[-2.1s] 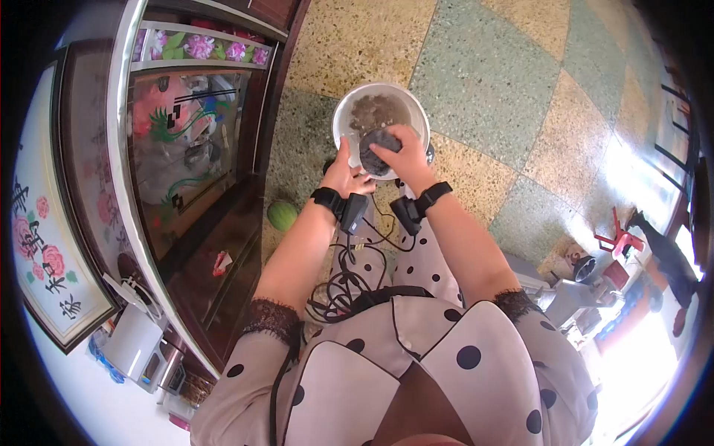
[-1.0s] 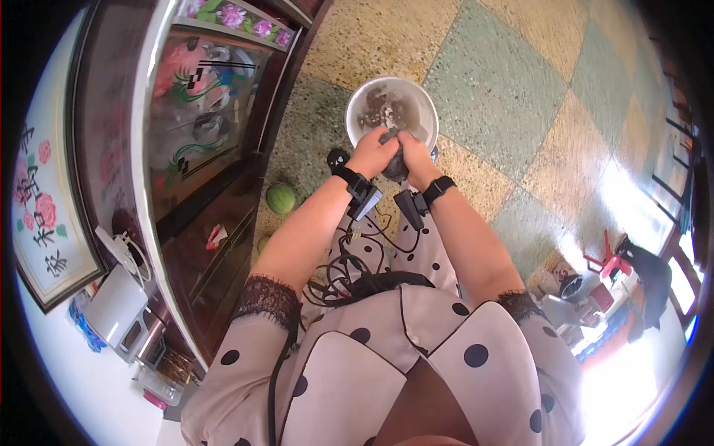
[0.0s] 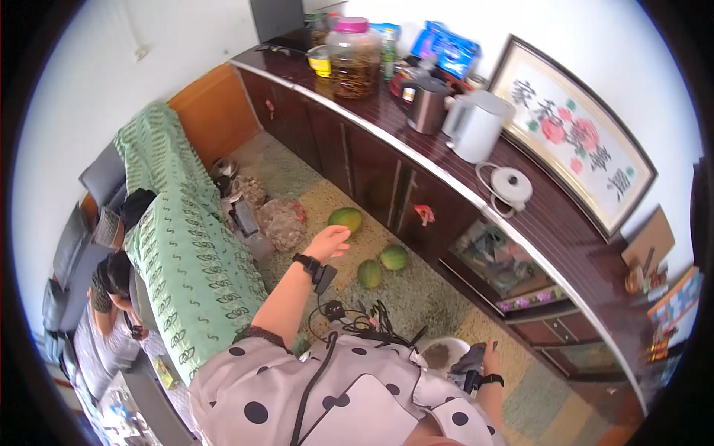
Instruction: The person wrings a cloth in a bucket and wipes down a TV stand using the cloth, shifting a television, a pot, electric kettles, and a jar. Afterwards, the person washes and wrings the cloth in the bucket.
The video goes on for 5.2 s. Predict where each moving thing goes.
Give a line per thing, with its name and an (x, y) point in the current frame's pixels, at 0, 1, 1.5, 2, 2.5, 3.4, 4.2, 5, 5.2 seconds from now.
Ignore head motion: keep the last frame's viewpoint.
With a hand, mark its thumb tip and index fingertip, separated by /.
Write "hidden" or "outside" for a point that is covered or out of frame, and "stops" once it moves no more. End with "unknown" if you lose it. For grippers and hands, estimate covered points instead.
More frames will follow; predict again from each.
gray cloth: (470, 360) (270, 158) (233, 113) (245, 70) (280, 56) (276, 57) (260, 51) (255, 50) (236, 55)
left hand: (348, 232)/(347, 229) (263, 162)/(261, 169) (217, 100)/(226, 100) (209, 101)/(216, 105) (217, 81)/(221, 84) (229, 63)/(230, 68) (234, 61)/(235, 65) (235, 62)/(236, 67) (223, 65)/(227, 72)
right hand: (493, 339)/(482, 353) (266, 128)/(269, 123) (239, 129)/(244, 111) (257, 59)/(252, 61) (274, 62)/(281, 54) (272, 55)/(285, 51) (255, 55)/(261, 50) (249, 55)/(254, 50) (232, 61)/(233, 57)

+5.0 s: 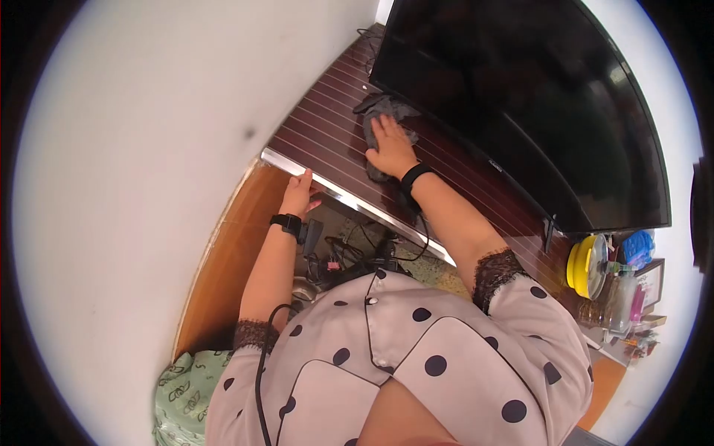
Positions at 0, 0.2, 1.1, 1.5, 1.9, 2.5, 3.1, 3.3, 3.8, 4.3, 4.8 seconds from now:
gray cloth: (385, 125) (322, 157) (431, 143) (388, 115) (287, 187) (358, 95) (284, 150) (271, 241) (327, 209) (390, 224) (334, 233)
left hand: (308, 169)/(311, 177) (269, 193)/(278, 195) (240, 271)/(258, 269) (246, 287)/(263, 285) (242, 284)/(259, 282) (240, 295)/(256, 292) (236, 296)/(252, 292) (237, 279)/(253, 276) (239, 274)/(254, 273) (293, 220)/(296, 202) (285, 212)/(271, 193)
right hand: (372, 149)/(376, 119) (325, 191)/(312, 168) (414, 162)/(437, 141) (391, 134)/(391, 110) (309, 195)/(294, 181) (342, 93)/(345, 76) (299, 169)/(279, 155) (278, 223)/(258, 217) (328, 184)/(320, 172) (421, 198)/(407, 195) (351, 199)/(337, 205)

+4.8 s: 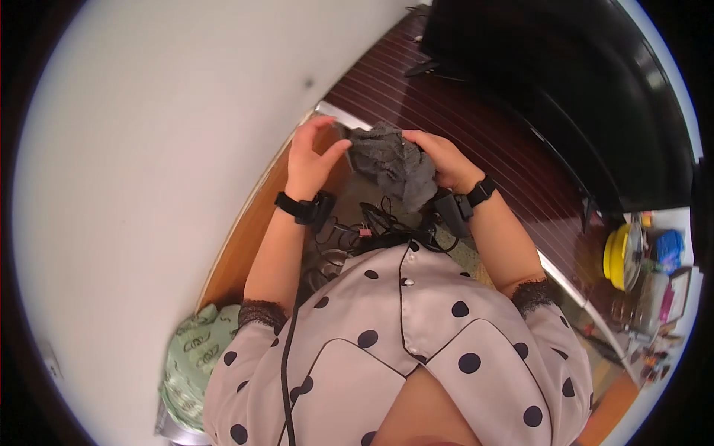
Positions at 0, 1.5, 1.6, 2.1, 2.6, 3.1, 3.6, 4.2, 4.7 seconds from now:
gray cloth: (390, 163) (346, 185) (344, 184) (355, 189) (414, 158) (566, 207) (527, 151) (385, 129) (572, 242)
left hand: (344, 140)/(332, 122) (313, 211)/(293, 187) (317, 203)/(296, 173) (332, 198)/(320, 156) (407, 136)/(415, 131) (385, 127)/(392, 118) (320, 168)/(324, 163) (315, 181)/(321, 176) (383, 202)/(386, 197)
right hand: (408, 129)/(394, 137) (338, 166)/(348, 170) (331, 166)/(339, 175) (357, 185)/(359, 173) (428, 157)/(443, 117) (577, 212)/(593, 211) (512, 141)/(528, 134) (383, 146)/(373, 126) (572, 253)/(581, 248)

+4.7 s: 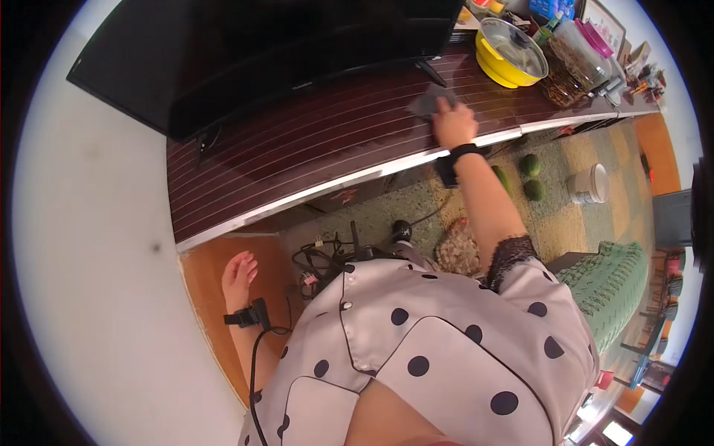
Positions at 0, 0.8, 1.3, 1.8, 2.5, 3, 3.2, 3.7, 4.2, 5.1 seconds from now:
gray cloth: (433, 106) (450, 109) (527, 110) (531, 123) (531, 123) (531, 123) (531, 123) (531, 123) (531, 123) hidden
left hand: (242, 261)/(245, 254) (320, 197)/(320, 192) (329, 178)/(328, 175) (384, 142)/(383, 136) (474, 177)/(471, 175) (442, 156)/(439, 133) (435, 148)/(433, 129) (496, 61)/(478, 63) (497, 50)/(487, 59) (497, 92)/(451, 35)
right hand: (438, 116)/(443, 102) (473, 111)/(462, 100) (534, 118)/(538, 102) (629, 31)/(626, 28) (568, 32)/(566, 27) (559, 62)/(551, 56) (572, 118)/(572, 130) (561, 69)/(549, 78) (557, 66)/(544, 66) (579, 99)/(571, 78)

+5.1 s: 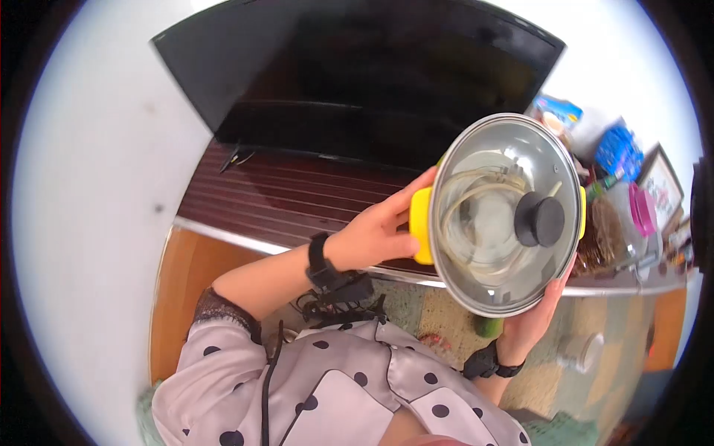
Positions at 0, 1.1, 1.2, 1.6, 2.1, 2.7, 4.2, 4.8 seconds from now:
yellow pot with glass lid: (502, 215) (175, 209) (169, 210) (179, 210) (177, 211) (157, 195) (124, 58) (176, 86)
black flat-screen television: (357, 78) (357, 78) (357, 78) (348, 52) (359, 62) (336, 70) (293, 79) (264, 98)
left hand: (423, 247)/(430, 170) (161, 241)/(153, 231) (159, 242)/(151, 234) (165, 244)/(172, 235) (162, 245)/(170, 235) (145, 233)/(152, 221) (87, 74)/(99, 63) (158, 99)/(168, 97)
right hand: (559, 280)/(569, 252) (191, 183)/(199, 173) (194, 176)/(200, 175) (205, 133)/(211, 130) (210, 159)/(216, 150) (202, 188)/(198, 180) (156, 56)/(164, 36) (127, 83)/(136, 53)

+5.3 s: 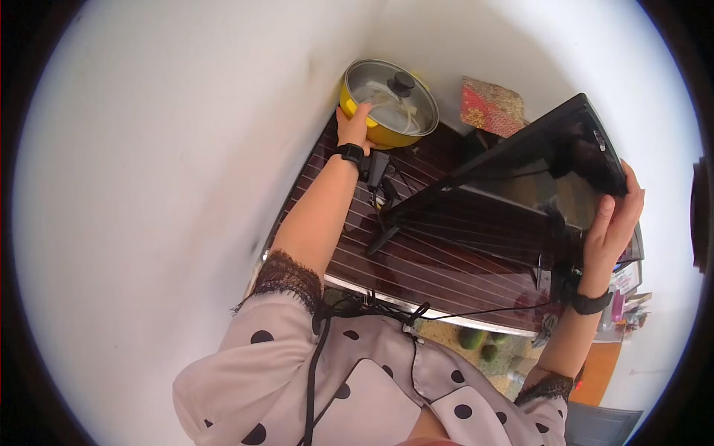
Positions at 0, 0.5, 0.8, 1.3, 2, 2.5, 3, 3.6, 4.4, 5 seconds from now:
yellow pot with glass lid: (388, 104) (390, 110) (367, 121) (367, 121) (367, 121) (367, 121) (367, 121) (367, 121) (367, 121) hidden
black flat-screen television: (535, 184) (510, 186) (510, 186) (495, 173) (492, 174) (507, 156) stops
left hand: (369, 104)/(345, 104) (363, 111)/(337, 124) (398, 205)/(390, 173) (403, 197)/(393, 179) (413, 141)/(395, 129) (422, 155)/(397, 137) (413, 222)/(410, 208) (526, 300)/(521, 284) (545, 314)/(545, 306) (551, 311)/(549, 304)
right hand: (612, 191)/(624, 165) (594, 184)/(619, 158) (606, 279)/(614, 281) (578, 270)/(566, 269) (578, 264)/(564, 259) (566, 266)/(557, 259) (505, 393)/(497, 390) (526, 373)/(521, 371) (507, 413)/(501, 412) (544, 376)/(542, 374)

